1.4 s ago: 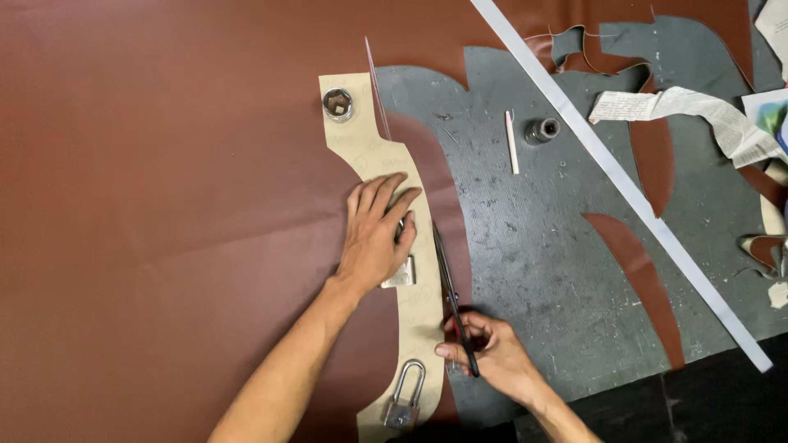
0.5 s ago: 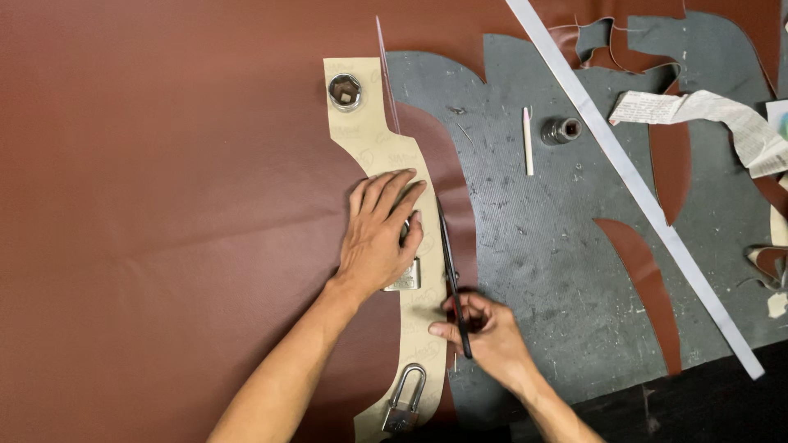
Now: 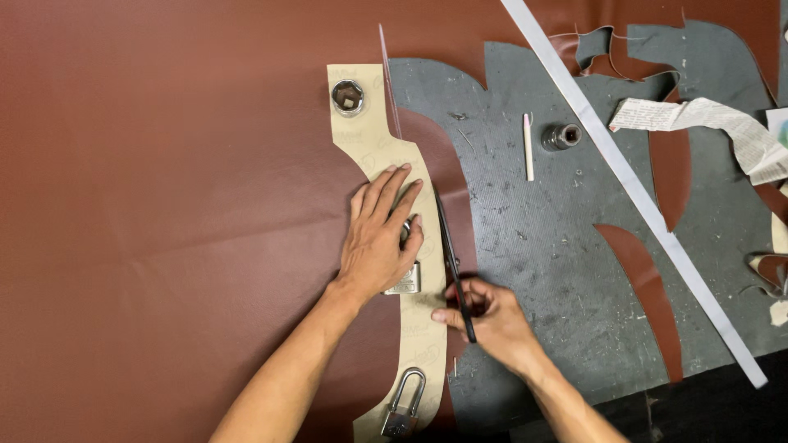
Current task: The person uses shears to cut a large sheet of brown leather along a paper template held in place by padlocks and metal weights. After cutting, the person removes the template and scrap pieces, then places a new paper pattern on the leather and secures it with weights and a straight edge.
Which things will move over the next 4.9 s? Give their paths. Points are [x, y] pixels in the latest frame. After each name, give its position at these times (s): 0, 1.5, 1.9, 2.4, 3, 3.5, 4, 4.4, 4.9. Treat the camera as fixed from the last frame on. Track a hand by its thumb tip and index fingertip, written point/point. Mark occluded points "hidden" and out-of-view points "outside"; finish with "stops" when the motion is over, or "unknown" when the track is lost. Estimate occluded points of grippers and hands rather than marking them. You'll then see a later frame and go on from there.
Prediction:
black and red shears: [453, 262] [460, 215] [473, 203] [516, 167] [537, 121] [534, 125] [524, 131] [516, 147] [488, 170]
left hand: [417, 221]/[418, 181] [424, 212]/[420, 165] [434, 203]/[429, 154] [433, 154]/[425, 122] [441, 140]/[434, 106] [442, 136]/[434, 93] [443, 131]/[436, 87] [436, 136]/[425, 89] [420, 144]/[405, 90]
right hand: [437, 317]/[449, 303] [451, 272]/[460, 261] [467, 262]/[475, 249] [547, 219]/[533, 205] [587, 167]/[580, 148] [578, 174]/[568, 159] [563, 188]/[560, 173] [546, 209]/[545, 191] [500, 237]/[505, 218]

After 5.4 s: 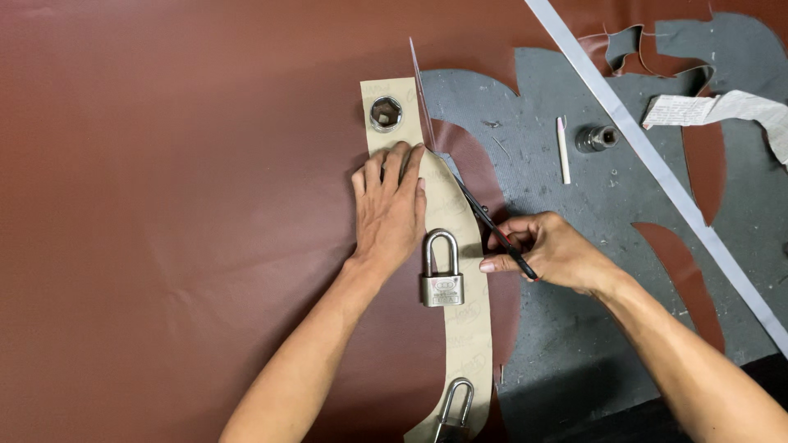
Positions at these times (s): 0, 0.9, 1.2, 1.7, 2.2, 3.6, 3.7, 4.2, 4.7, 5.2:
black and red shears: [483, 214] [468, 215] [458, 214] [444, 208] [432, 192] [427, 156] [427, 154] [517, 117] [493, 59] [490, 55]
left hand: [420, 189]/[418, 147] [410, 145]/[417, 123] [406, 150]/[415, 117] [405, 147]/[410, 105] [380, 134]/[407, 102] [387, 133]/[405, 82] [387, 135]/[407, 82] [425, 125]/[376, 81] [433, 113]/[393, 86] [431, 112]/[392, 88]
right hand: [486, 270]/[494, 257] [465, 270]/[473, 260] [452, 266]/[457, 262] [428, 258]/[433, 253] [411, 242]/[423, 244] [404, 201]/[418, 208] [403, 200]/[418, 208] [538, 171]/[537, 160] [544, 95]/[524, 78] [537, 96]/[521, 77]

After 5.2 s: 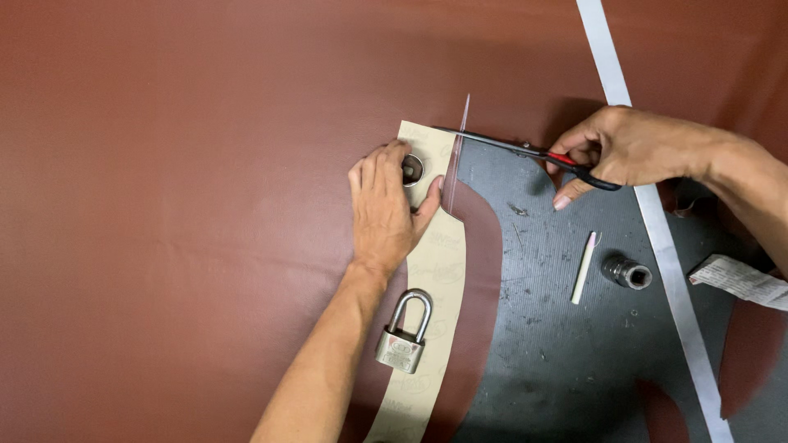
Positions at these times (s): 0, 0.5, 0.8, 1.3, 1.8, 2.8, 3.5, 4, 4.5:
black and red shears: [527, 149] [500, 143] [499, 140] [581, 201] [599, 421] outside outside outside outside
wide brass-tinted padlock: [403, 338] [403, 338] [403, 338] [403, 338] [403, 338] [422, 293] [419, 286] stops
large brown leather sheet: [215, 228] [215, 228] [215, 228] [215, 228] [215, 228] [215, 228] [215, 228] [178, 253] [107, 237]
left hand: [440, 183]/[407, 148] [440, 180]/[406, 144] [439, 180]/[407, 146] [434, 242]/[403, 193] outside [399, 346]/[427, 332] outside outside outside
right hand: [555, 211]/[554, 182] [529, 204]/[534, 173] [524, 202]/[528, 173] [600, 285]/[622, 231] outside outside outside outside outside

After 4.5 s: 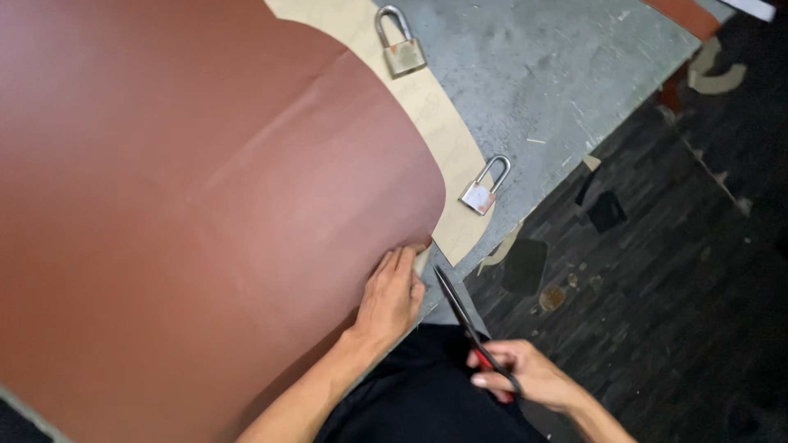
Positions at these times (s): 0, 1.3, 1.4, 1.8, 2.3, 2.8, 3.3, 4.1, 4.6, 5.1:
black and red shears: [469, 330] [407, 280] [406, 279] [414, 273] [430, 260] [440, 267] [453, 251] [465, 217] [466, 197] [462, 179]
large brown leather sheet: [203, 203] [212, 169] [212, 169] [212, 169] [212, 169] [219, 167] [229, 163] [226, 150] [222, 149] [215, 151]
left hand: [416, 284]/[420, 251] [457, 288]/[451, 250] [456, 288]/[451, 251] [458, 277]/[451, 248] [465, 286]/[461, 259] [420, 216]/[411, 211] [433, 220]/[417, 208] [434, 212]/[421, 205] [435, 206]/[424, 202] [435, 203]/[425, 201]
right hand: [476, 380]/[474, 370] [376, 314]/[378, 318] [374, 309]/[375, 315] [383, 304]/[388, 312] [404, 306]/[410, 312] [422, 304]/[424, 305] [447, 296]/[452, 295] [472, 264]/[475, 259] [475, 242]/[477, 236] [472, 221]/[474, 219]

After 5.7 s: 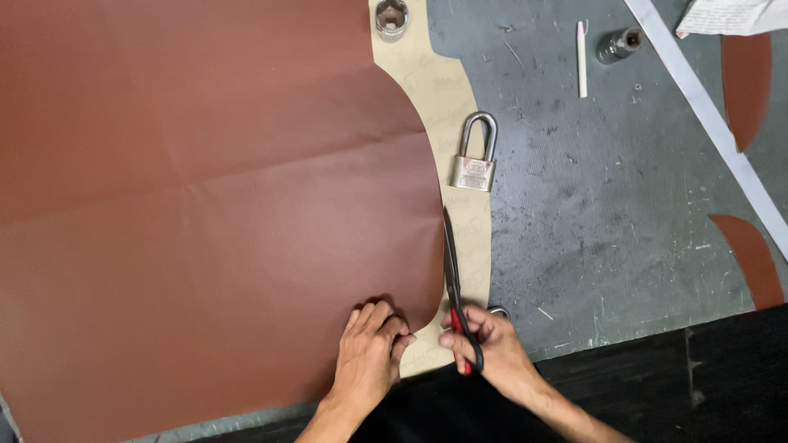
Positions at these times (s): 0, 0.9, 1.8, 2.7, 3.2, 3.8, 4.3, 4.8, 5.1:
black and red shears: [453, 287] [456, 236] [454, 185] [450, 135] [446, 112] [439, 96] [442, 110] [386, 165] [352, 121]
large brown leather sheet: [222, 197] [219, 191] [217, 187] [219, 189] [218, 188] [214, 190] [210, 194] [161, 165] [158, 153]
left hand: [409, 338]/[403, 332] [409, 337]/[404, 332] [408, 341]/[403, 334] [408, 340]/[404, 335] [398, 351]/[402, 329] [397, 348]/[400, 329] [377, 350]/[370, 343] [310, 328]/[295, 328] [311, 330]/[298, 327]
right hand: [442, 340]/[443, 331] [447, 300]/[449, 287] [455, 255]/[456, 246] [471, 203]/[475, 199] [468, 177]/[474, 174] [466, 157]/[470, 153] [466, 162]/[470, 156] [395, 212]/[399, 214] [356, 176]/[363, 179]

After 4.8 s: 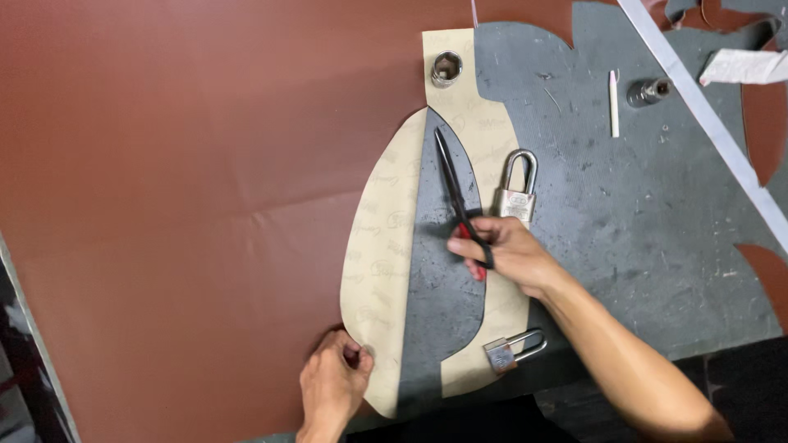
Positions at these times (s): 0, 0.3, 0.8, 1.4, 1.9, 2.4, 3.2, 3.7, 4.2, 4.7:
black and red shears: [458, 207] [433, 173] [429, 167] [425, 135] [422, 108] [426, 144] [615, 230] [722, 247] [742, 251] [742, 251]
long-shackle silver padlock: [510, 351] [510, 351] [510, 351] [510, 351] [510, 351] [510, 351] [510, 351] [510, 351] [501, 349] [612, 256]
short wide chrome socket: [446, 69] [446, 69] [446, 69] [446, 69] [446, 69] [446, 69] [446, 69] [447, 65] [627, 201] [627, 201]
large brown leather sheet: [222, 197] [219, 187] [230, 188] [230, 186] [232, 187] [222, 172] [225, 134] stops
left hand: [368, 351]/[353, 352] [366, 354]/[353, 350] [366, 357]/[354, 351] [367, 357]/[358, 349] [364, 357]/[358, 351] [365, 353]/[355, 343] [455, 129]/[440, 76] [450, 82]/[459, 53] [613, 229]/[614, 202] [522, 353]/[511, 335]
right hand: [452, 244]/[454, 245] [418, 212]/[421, 214] [414, 207]/[421, 210] [410, 175]/[417, 180] [407, 148]/[417, 157] [414, 188]/[428, 185] [582, 260]/[594, 255] [717, 290]/[746, 234] [533, 361]/[511, 347] [615, 256]/[620, 231]

